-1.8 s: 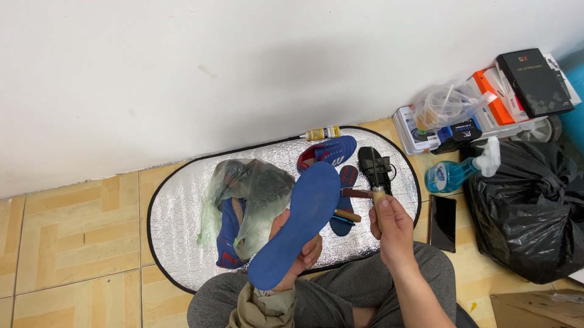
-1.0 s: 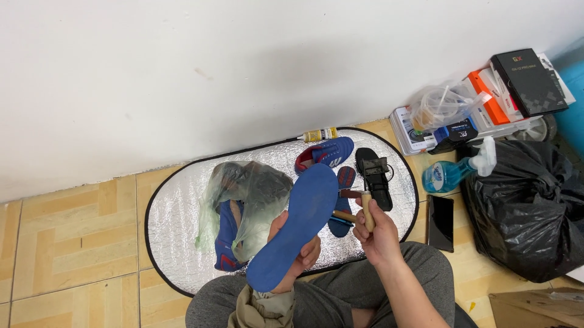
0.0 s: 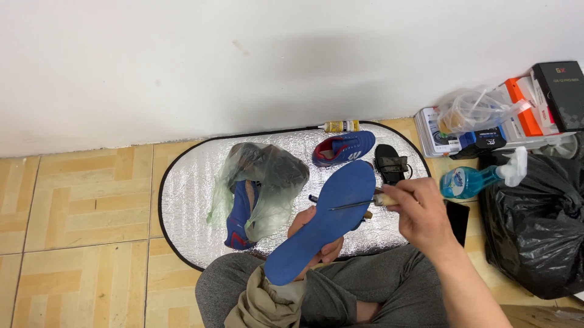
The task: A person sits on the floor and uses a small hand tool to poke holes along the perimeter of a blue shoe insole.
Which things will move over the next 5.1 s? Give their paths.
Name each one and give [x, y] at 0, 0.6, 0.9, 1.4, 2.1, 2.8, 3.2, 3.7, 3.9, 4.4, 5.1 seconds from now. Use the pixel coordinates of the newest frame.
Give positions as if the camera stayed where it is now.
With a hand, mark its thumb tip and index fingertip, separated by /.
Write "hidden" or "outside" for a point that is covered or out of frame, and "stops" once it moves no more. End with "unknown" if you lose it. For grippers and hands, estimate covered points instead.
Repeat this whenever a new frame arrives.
blue shoe insole: [323, 224] [323, 228] [327, 225] [326, 230] [334, 225] [339, 232] [343, 235] stops
wooden-handled awl: [377, 200] [394, 192] [399, 195] [394, 200] [401, 192] [381, 193] [389, 184] [398, 186] [387, 192] [384, 193] [385, 188]
left hand: [311, 199]/[352, 179] [310, 204]/[355, 185] [314, 206]/[358, 186] [317, 210]/[360, 188] [294, 238]/[339, 224] [301, 232]/[341, 228] [312, 230]/[350, 233] [323, 220]/[357, 230] [321, 222]/[354, 235] [325, 218]/[354, 236] [332, 214]/[356, 240]
right hand: [391, 194]/[388, 184] [404, 192]/[401, 183] [406, 196]/[400, 185] [400, 201]/[392, 192] [425, 192]/[409, 178] [407, 189]/[385, 178] [419, 184]/[393, 172] [432, 184]/[402, 170] [418, 187]/[393, 176] [418, 190]/[390, 177] [415, 191]/[385, 177]

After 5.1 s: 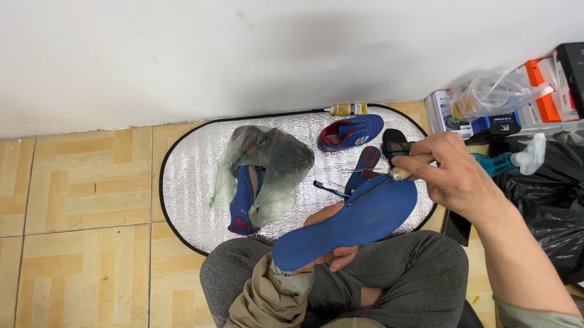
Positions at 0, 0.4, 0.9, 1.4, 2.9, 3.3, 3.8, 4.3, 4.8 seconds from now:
blue shoe insole: [348, 225] [345, 227] [348, 226] [344, 226] [328, 188] [329, 190] [333, 193] stops
wooden-handled awl: [393, 175] [396, 176] [394, 177] [389, 182] [358, 233] [358, 232] [361, 237] stops
left hand: [336, 202]/[361, 228] [337, 203]/[361, 227] [336, 203]/[359, 225] [336, 203]/[358, 222] [318, 206]/[346, 183] [319, 206]/[348, 184] [322, 211]/[353, 188] stops
right hand: [425, 179]/[394, 164] [425, 175]/[400, 162] [420, 178]/[396, 165] [417, 178]/[392, 167] [361, 248]/[371, 237] [361, 246]/[369, 236] [365, 248]/[372, 235] stops

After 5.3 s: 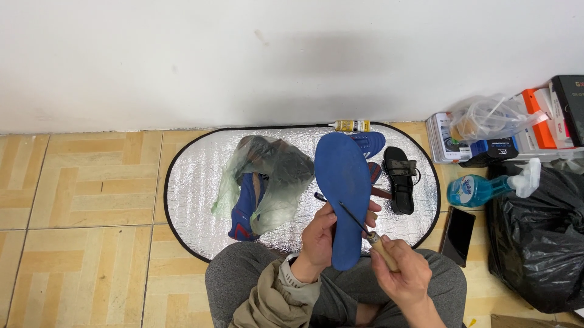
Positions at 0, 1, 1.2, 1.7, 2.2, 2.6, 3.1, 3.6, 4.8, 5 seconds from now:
blue shoe insole: [347, 199] [340, 201] [337, 198] [340, 201] [343, 202] [348, 204] [344, 203] [348, 205] [334, 197] [342, 202]
wooden-handled awl: [371, 237] [359, 241] [358, 242] [355, 243] [355, 243] [354, 240] [355, 250] [352, 238] [349, 250] [346, 236]
left hand: [335, 215]/[365, 198] [327, 215]/[355, 200] [328, 215]/[355, 202] [329, 216]/[355, 199] [332, 216]/[357, 202] [336, 218]/[363, 207] [332, 214]/[358, 199] [336, 217]/[362, 203] [326, 211]/[348, 194] [332, 213]/[355, 197]
right hand: [374, 251]/[383, 241] [362, 255]/[371, 244] [360, 257]/[370, 249] [357, 258]/[365, 251] [354, 258]/[364, 251] [353, 256]/[364, 250] [354, 262]/[365, 257] [352, 252]/[361, 245] [346, 262]/[357, 254] [346, 252]/[355, 246]

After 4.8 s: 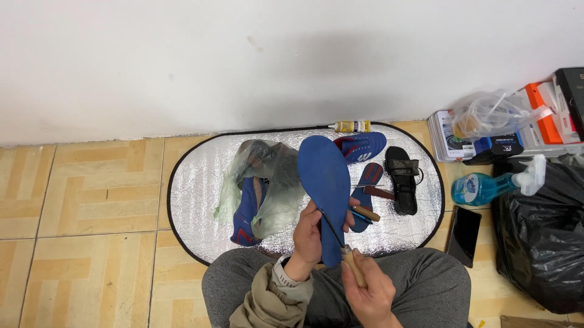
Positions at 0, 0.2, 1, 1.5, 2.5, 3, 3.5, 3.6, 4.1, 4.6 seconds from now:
blue shoe insole: [329, 199] [338, 204] [335, 204] [347, 206] [351, 208] [342, 205] [349, 207] [351, 208] [350, 213] [353, 224]
wooden-handled awl: [347, 251] [344, 238] [349, 252] [349, 236] [351, 235] [350, 248] [350, 236] [350, 232] [388, 216] [388, 184]
left hand: [322, 213]/[344, 195] [329, 215]/[351, 198] [327, 215]/[350, 197] [335, 218]/[357, 203] [338, 220]/[361, 203] [333, 218]/[356, 202] [338, 218]/[361, 205] [339, 220]/[362, 204] [334, 218]/[360, 204] [330, 221]/[364, 204]
right hand: [345, 263]/[356, 255] [344, 254]/[353, 247] [349, 262]/[358, 256] [349, 251]/[357, 241] [351, 250]/[359, 241] [350, 260]/[360, 250] [350, 251]/[360, 241] [350, 249]/[358, 240] [399, 221]/[395, 208] [401, 173]/[388, 178]

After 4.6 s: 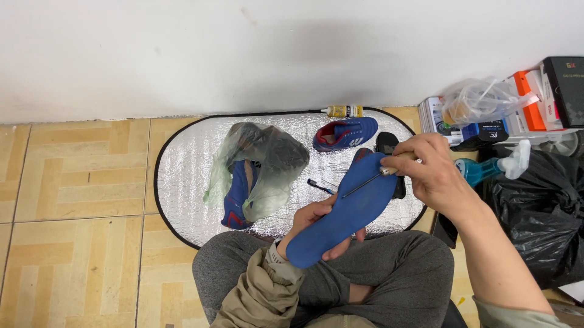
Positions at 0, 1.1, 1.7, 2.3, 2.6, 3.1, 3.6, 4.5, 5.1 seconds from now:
wooden-handled awl: [385, 171] [389, 175] [388, 177] [386, 179] [389, 174] [391, 174] [388, 179] [392, 177] [399, 174]
left hand: [326, 208]/[360, 192] [335, 206]/[366, 217] [337, 208]/[367, 223] [336, 208]/[365, 227] [337, 209]/[365, 227] [339, 209]/[364, 228] [338, 210]/[364, 227] [341, 210]/[370, 221] [341, 209]/[373, 222]
right hand: [398, 161]/[385, 165] [417, 173]/[389, 168] [417, 174]/[389, 168] [416, 176]/[389, 171] [413, 172]/[389, 169] [410, 171]/[390, 169] [418, 178]/[388, 172] [409, 172]/[393, 172] [416, 170]/[399, 170]

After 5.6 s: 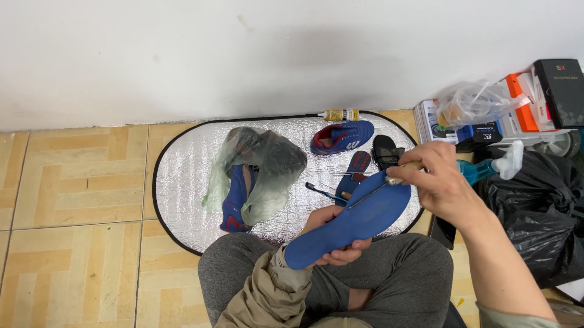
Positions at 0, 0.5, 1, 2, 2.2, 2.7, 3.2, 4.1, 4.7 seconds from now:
blue shoe insole: [352, 222] [354, 224] [355, 225] [351, 223] [349, 221] [349, 219] [344, 223] [328, 213] [336, 212]
wooden-handled awl: [391, 179] [394, 179] [398, 175] [387, 185] [392, 181] [416, 185] [418, 184] [421, 182] [360, 206]
left hand: [345, 210]/[371, 228] [346, 212]/[371, 229] [346, 214]/[375, 228] [342, 212]/[369, 230] [342, 211]/[370, 227] [336, 207]/[371, 221] [331, 225]/[358, 237] [322, 217]/[344, 219] [336, 215]/[357, 203]
right hand: [417, 177]/[392, 173] [419, 178]/[395, 172] [422, 179]/[396, 172] [422, 179]/[391, 171] [422, 178]/[394, 172] [433, 179]/[420, 178] [427, 183]/[417, 181] [425, 190]/[427, 179] [363, 207]/[360, 199]

